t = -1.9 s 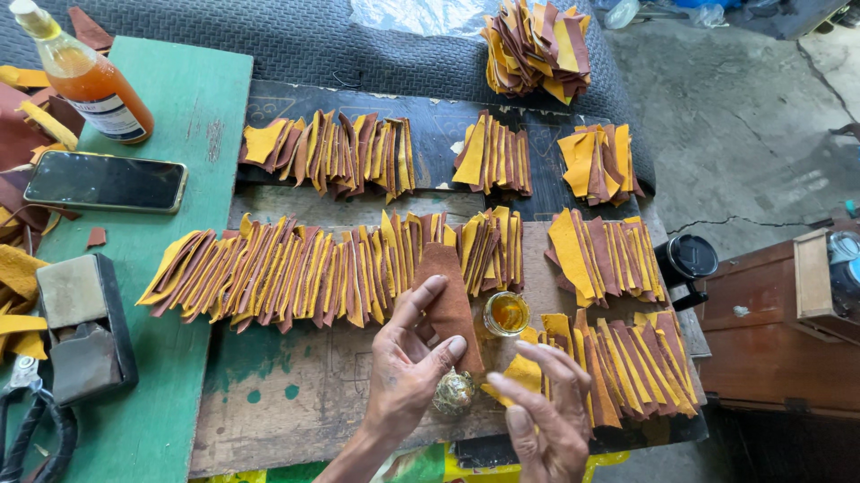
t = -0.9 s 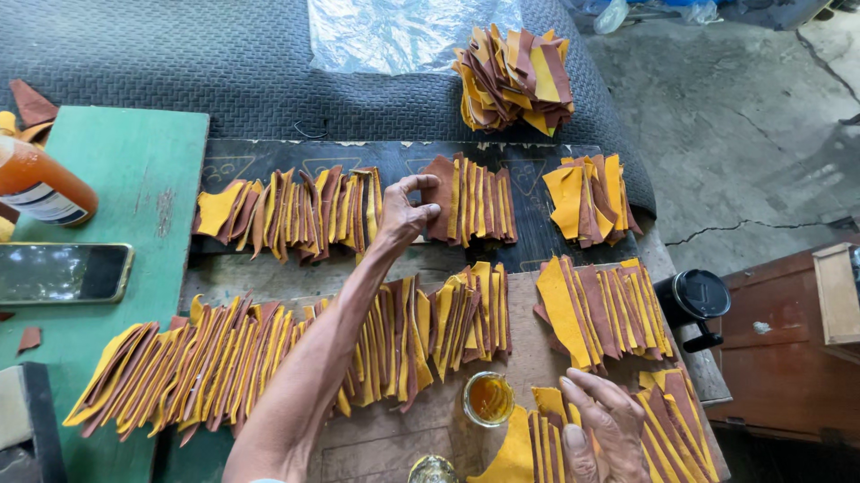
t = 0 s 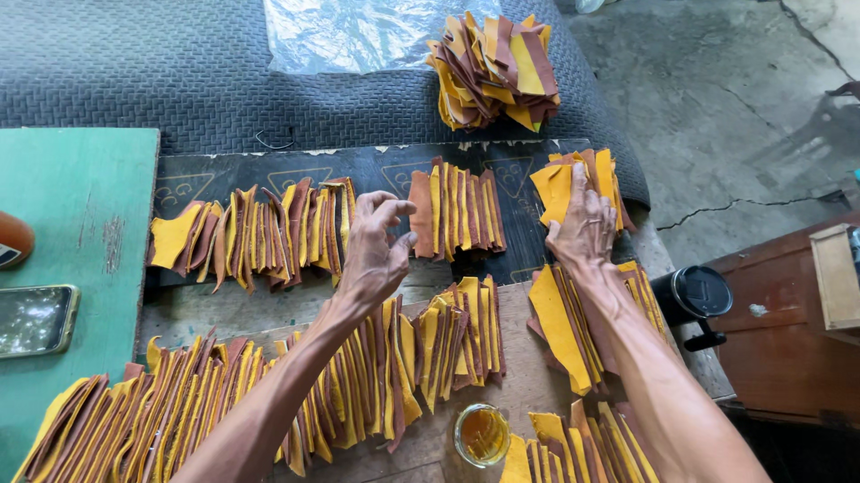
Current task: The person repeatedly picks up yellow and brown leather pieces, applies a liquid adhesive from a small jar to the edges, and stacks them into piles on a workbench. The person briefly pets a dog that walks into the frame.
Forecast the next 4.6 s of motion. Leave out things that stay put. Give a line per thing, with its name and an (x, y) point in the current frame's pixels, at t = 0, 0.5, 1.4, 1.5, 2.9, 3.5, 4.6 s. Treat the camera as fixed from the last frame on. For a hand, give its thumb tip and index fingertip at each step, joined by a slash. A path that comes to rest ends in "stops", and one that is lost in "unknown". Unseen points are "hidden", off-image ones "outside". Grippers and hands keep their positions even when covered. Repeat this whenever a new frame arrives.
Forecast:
curved yellow leather piece: (554, 190) (542, 196) (492, 426) (479, 452) outside outside outside
left hand: (414, 235)/(413, 213) (444, 264)/(449, 239) (474, 393)/(475, 347) (444, 406)/(443, 365) outside outside outside
right hand: (555, 223)/(585, 163) (556, 219)/(570, 164) (505, 411)/(537, 319) (490, 434)/(518, 340) outside/(504, 448) outside/(493, 434) (520, 460)/(468, 436)

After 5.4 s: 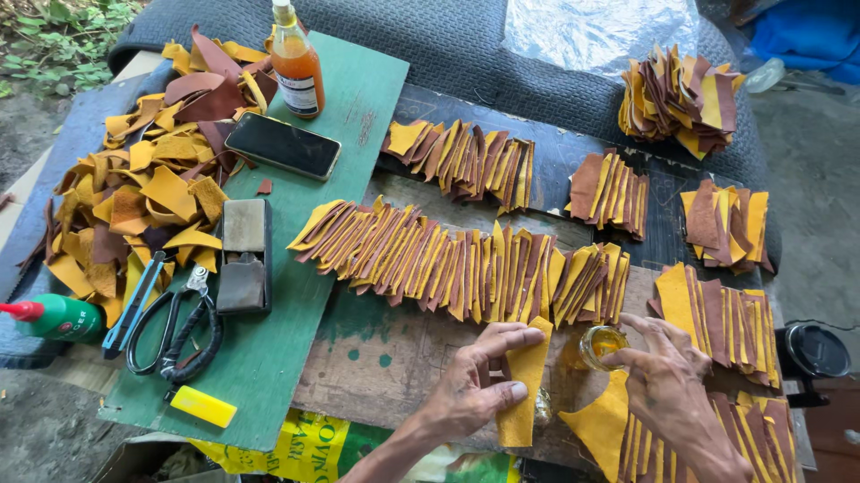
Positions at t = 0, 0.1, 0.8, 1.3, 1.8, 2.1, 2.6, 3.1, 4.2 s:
curved yellow leather piece: (524, 381) (527, 386) (556, 392) (556, 393) (557, 387) (552, 380) (546, 375) (550, 362) (550, 352)
left hand: (523, 393)/(540, 340) (529, 395)/(545, 342) (559, 408)/(569, 339) (561, 406)/(571, 338) (562, 402)/(569, 333) (559, 393)/(563, 325) (554, 386)/(552, 321) (558, 395)/(558, 326) (557, 381)/(556, 317)
right hand: (634, 377)/(604, 367) (639, 371)/(610, 363) (583, 378)/(592, 335) (582, 385)/(590, 342) (584, 406)/(584, 365) (583, 416)/(579, 382) (582, 431)/(572, 399) (571, 428)/(578, 382) (573, 429)/(579, 400)

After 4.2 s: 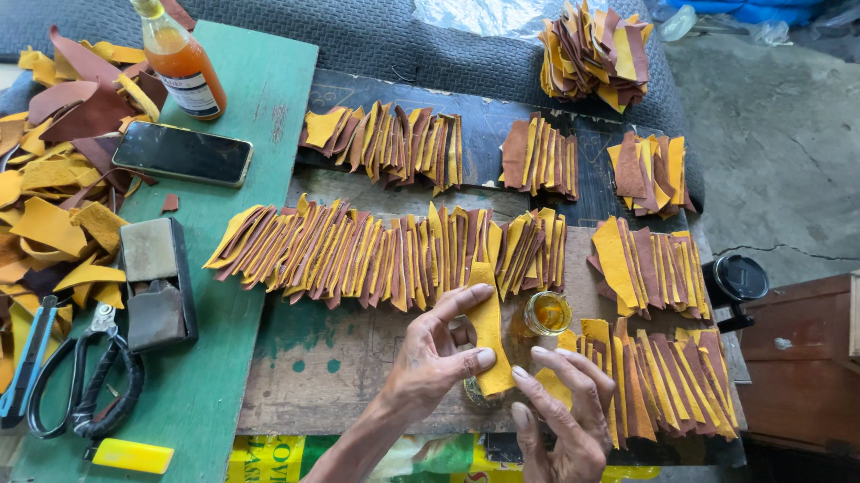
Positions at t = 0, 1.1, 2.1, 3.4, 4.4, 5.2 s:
curved yellow leather piece: (486, 329) (527, 304) (511, 145) (516, 155) stops
long brown leather piece: (628, 166) (628, 166) (628, 166) (628, 166) (596, 202) (465, 317)
left hand: (492, 358)/(490, 291) (536, 331)/(526, 270) (509, 166)/(515, 126) (495, 143)/(500, 116) (598, 198)/(595, 161) (469, 327)/(470, 280)
right hand: (515, 402)/(517, 372) (597, 391)/(571, 364) (637, 358)/(625, 329) (693, 200)/(715, 165) (607, 231)/(642, 189) (593, 344)/(546, 320)

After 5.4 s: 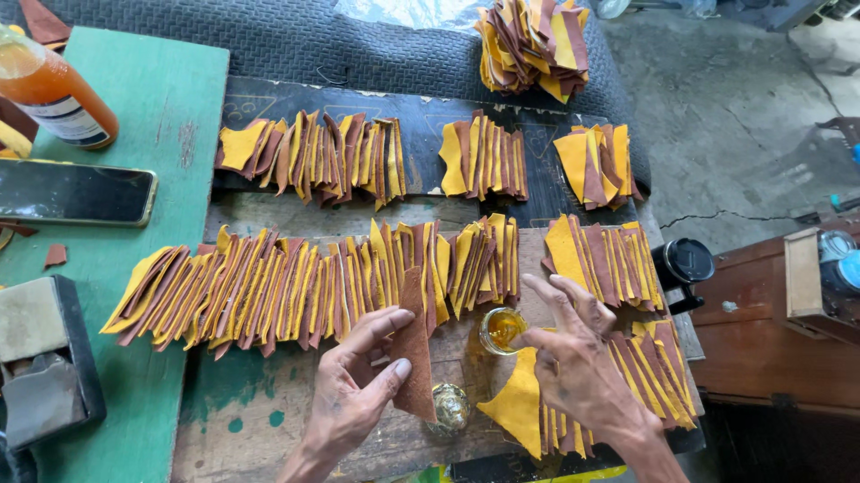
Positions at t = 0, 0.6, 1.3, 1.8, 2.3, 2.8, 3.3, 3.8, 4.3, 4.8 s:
long brown leather piece: (413, 346) (435, 365) (467, 389) (471, 391) (472, 391) (466, 383) (470, 385) (463, 372) (463, 352) (465, 355)
left hand: (408, 366)/(406, 318) (431, 384)/(435, 329) (461, 407)/(473, 335) (464, 409)/(479, 337) (465, 409)/(479, 339) (460, 402)/(470, 327) (466, 404)/(474, 331) (460, 391)/(466, 325) (478, 395)/(467, 315) (473, 398)/(471, 319)
right hand: (549, 359)/(516, 346) (538, 353)/(509, 350) (497, 364)/(501, 308) (505, 366)/(498, 316) (502, 367)/(498, 311) (501, 385)/(491, 340) (499, 383)/(491, 334) (546, 417)/(523, 389) (501, 401)/(499, 340) (500, 395)/(492, 340)

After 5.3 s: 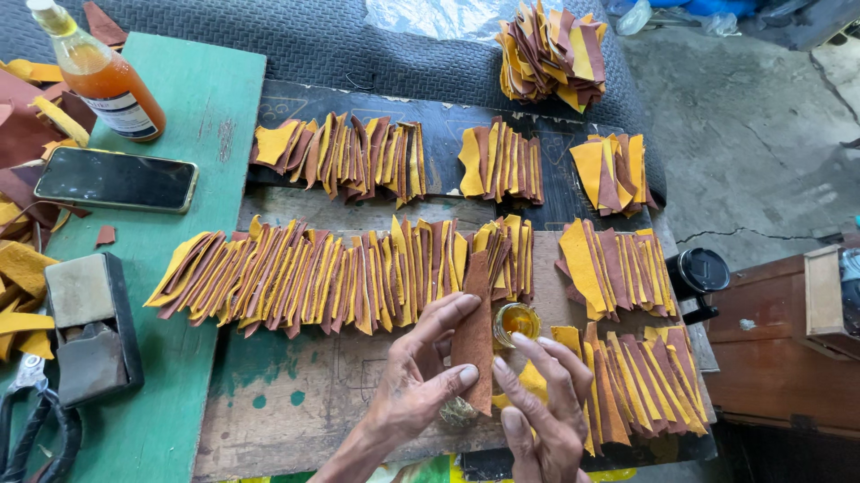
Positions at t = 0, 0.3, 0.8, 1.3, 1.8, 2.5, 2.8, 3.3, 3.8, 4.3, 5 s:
long brown leather piece: (473, 334) (475, 330) (476, 333) (470, 321) (469, 320) (467, 314) (463, 312) (460, 308) (446, 233) (463, 166) (469, 167)
left hand: (480, 375)/(476, 301) (484, 374)/(477, 297) (486, 375)/(477, 301) (483, 365)/(466, 286) (486, 364)/(467, 285) (481, 359)/(461, 281) (480, 356)/(458, 279) (477, 351)/(455, 276) (445, 264)/(431, 205) (461, 172)/(461, 150) (456, 170)/(463, 145)
right hand: (515, 399)/(501, 362) (506, 405)/(503, 358) (506, 403)/(502, 358) (519, 414)/(516, 357) (514, 423)/(502, 359) (510, 431)/(505, 365) (513, 431)/(506, 379) (499, 416)/(497, 368) (551, 384)/(529, 357) (572, 371)/(563, 344) (631, 332)/(629, 307)

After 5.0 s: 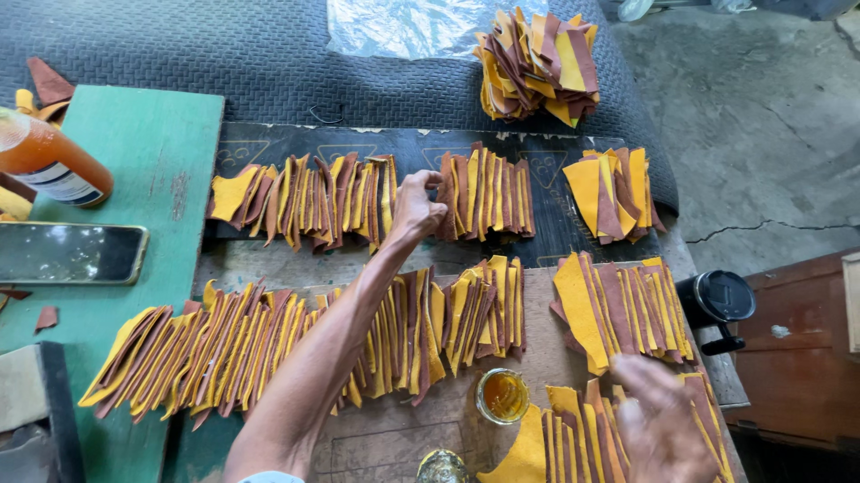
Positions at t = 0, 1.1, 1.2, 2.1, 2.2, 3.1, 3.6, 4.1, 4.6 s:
pointed yellow leather piece: (582, 190) (580, 181) (579, 182) (484, 406) (447, 396) (415, 460) (419, 482) outside outside
left hand: (432, 204)/(438, 176) (434, 201)/(432, 172) (433, 201)/(432, 171) (457, 399)/(478, 377) (438, 392)/(446, 354) (413, 464)/(418, 402) outside/(426, 415) outside/(449, 423) outside/(458, 430)
right hand: (626, 404)/(623, 372) (590, 209)/(611, 164) (591, 210)/(610, 164) (522, 417)/(534, 330) (527, 420)/(516, 372) (546, 430)/(508, 417) (542, 423)/(501, 413) (484, 461)/(480, 400) (487, 465)/(484, 398)

